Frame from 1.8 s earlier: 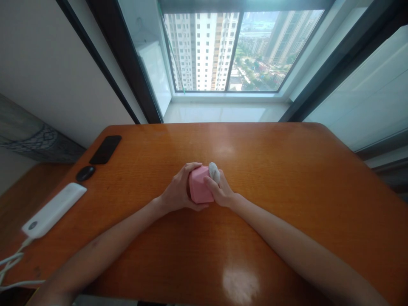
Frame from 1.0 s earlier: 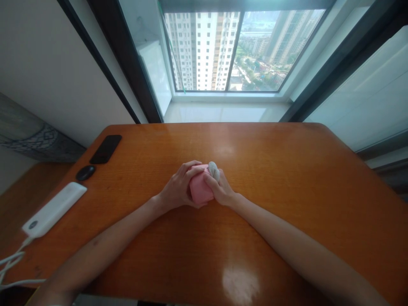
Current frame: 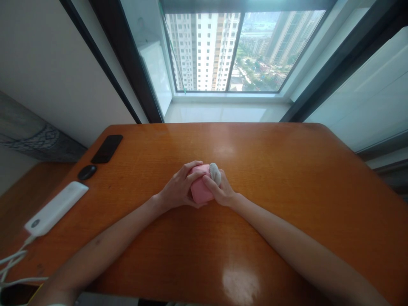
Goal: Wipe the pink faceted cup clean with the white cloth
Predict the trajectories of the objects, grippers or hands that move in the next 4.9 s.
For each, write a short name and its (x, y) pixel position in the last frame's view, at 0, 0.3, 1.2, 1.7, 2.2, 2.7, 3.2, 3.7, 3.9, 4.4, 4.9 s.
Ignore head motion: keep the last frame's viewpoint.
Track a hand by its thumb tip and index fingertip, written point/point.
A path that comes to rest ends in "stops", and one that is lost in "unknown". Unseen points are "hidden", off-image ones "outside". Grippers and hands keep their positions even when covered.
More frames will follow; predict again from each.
left hand: (205, 203)/(205, 174) (206, 204)/(206, 171) (205, 203)/(203, 167) (205, 198)/(201, 166) (201, 208)/(201, 174) (190, 192)/(201, 178) (189, 184)/(201, 175) (190, 181)/(200, 171) (189, 177)/(199, 168) (191, 173)/(199, 165) (192, 188)/(201, 173)
right hand: (200, 177)/(203, 183) (201, 179)/(204, 183) (202, 178)/(207, 184) (198, 183)/(206, 187) (198, 183)/(209, 190) (197, 183)/(206, 188) (200, 180)/(209, 188) (200, 180)/(209, 187) (201, 179)/(206, 185) (199, 180)/(206, 185) (200, 179)/(210, 186)

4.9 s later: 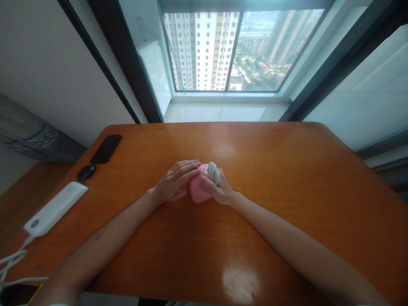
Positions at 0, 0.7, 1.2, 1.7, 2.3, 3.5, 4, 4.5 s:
left hand: (191, 187)/(199, 172) (190, 181)/(200, 171) (188, 179)/(199, 170) (191, 170)/(197, 166) (190, 190)/(201, 173) (190, 176)/(197, 167) (189, 178)/(198, 166) (195, 200)/(202, 172)

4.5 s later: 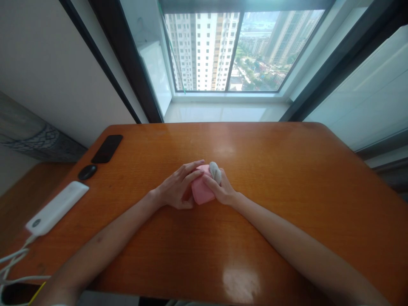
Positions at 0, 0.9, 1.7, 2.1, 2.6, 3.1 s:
white cloth: (215, 172) (216, 171) (216, 169) (215, 167) (215, 165) (215, 163)
left hand: (196, 200)/(203, 172) (199, 201)/(203, 172) (202, 205)/(202, 165) (202, 200)/(201, 161) (204, 198)/(205, 166) (206, 198)/(205, 166)
right hand: (201, 176)/(210, 185) (202, 173)/(208, 183) (203, 173)/(206, 179) (202, 170)/(208, 177) (203, 166)/(208, 174) (205, 164)/(210, 172)

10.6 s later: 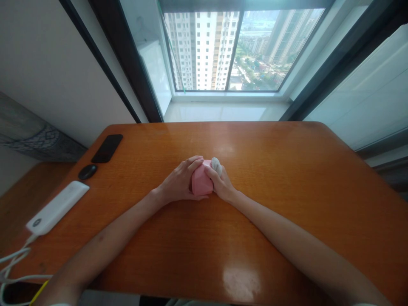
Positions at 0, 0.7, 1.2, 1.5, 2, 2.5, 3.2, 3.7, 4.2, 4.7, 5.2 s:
white cloth: (216, 166) (216, 164) (215, 166) (216, 165) (215, 165) (214, 169) (214, 169) (214, 173) stops
left hand: (205, 198)/(204, 160) (206, 199)/(202, 160) (207, 191)/(201, 160) (207, 199)/(202, 160) (207, 198)/(202, 161) (205, 188)/(201, 164) (202, 201)/(201, 161) (201, 198)/(201, 160) (200, 208)/(199, 162) (204, 202)/(201, 164) (202, 202)/(199, 158)
right hand: (203, 167)/(209, 175) (205, 166)/(208, 174) (204, 167)/(208, 178) (204, 167)/(209, 176) (204, 165)/(209, 176) (201, 173)/(208, 181) (201, 174)/(209, 181) (195, 181)/(206, 182) stops

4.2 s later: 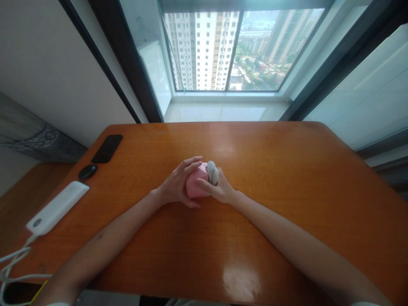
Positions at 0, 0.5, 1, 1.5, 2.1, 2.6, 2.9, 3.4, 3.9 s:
left hand: (200, 208)/(199, 162) (204, 202)/(201, 164) (201, 202)/(199, 158) (203, 202)/(201, 163) (204, 198)/(199, 159) (204, 198)/(201, 162) (204, 194)/(199, 160) (201, 206)/(200, 160) (202, 199)/(200, 160)

